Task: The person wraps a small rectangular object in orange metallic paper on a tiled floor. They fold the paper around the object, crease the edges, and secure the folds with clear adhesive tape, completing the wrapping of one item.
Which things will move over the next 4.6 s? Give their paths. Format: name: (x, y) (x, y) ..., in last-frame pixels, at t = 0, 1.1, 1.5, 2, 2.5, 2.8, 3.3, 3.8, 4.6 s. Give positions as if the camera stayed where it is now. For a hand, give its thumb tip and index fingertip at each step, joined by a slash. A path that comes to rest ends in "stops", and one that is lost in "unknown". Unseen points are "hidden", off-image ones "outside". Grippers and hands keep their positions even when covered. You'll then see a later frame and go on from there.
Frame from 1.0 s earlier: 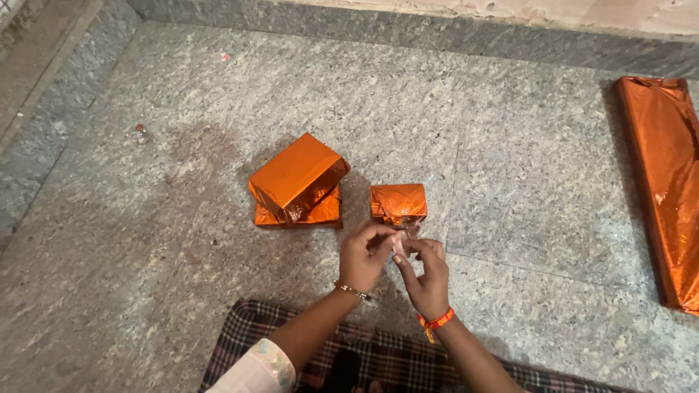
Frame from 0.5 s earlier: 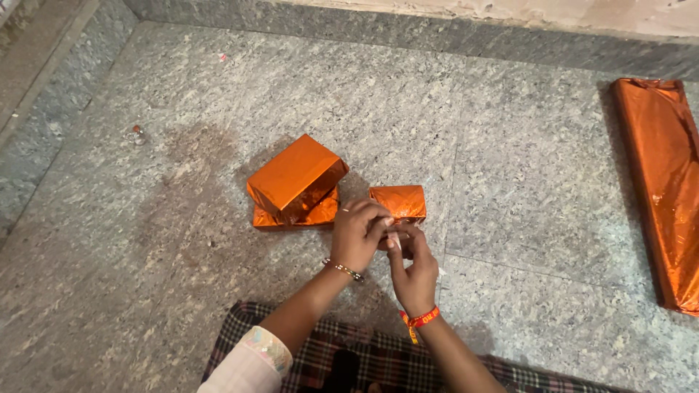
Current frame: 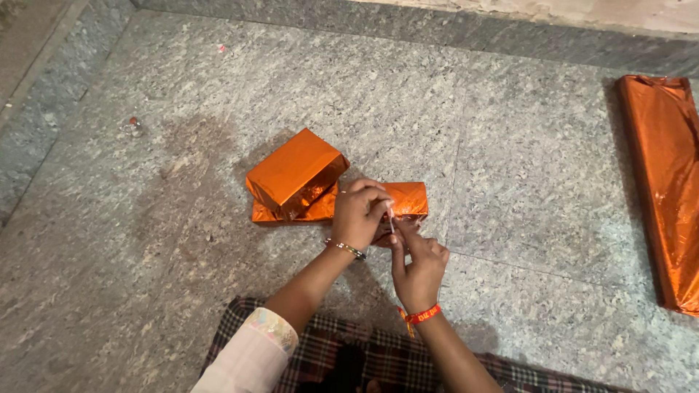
piece of clear adhesive tape: (391, 223) (391, 225) (390, 225) (391, 235) (392, 245) stops
left hand: (389, 203)/(387, 200) (392, 203)/(383, 187) (394, 203)/(383, 184) (370, 216)/(358, 208) (391, 241)/(383, 239) (390, 235)/(386, 241) stops
right hand: (394, 238)/(398, 220) (389, 245)/(394, 224) (389, 246)/(394, 223) (389, 248)/(394, 221) (390, 252)/(404, 235) (401, 258)/(409, 244) (452, 273)/(430, 256) (445, 266)/(428, 261) (444, 265)/(427, 263)

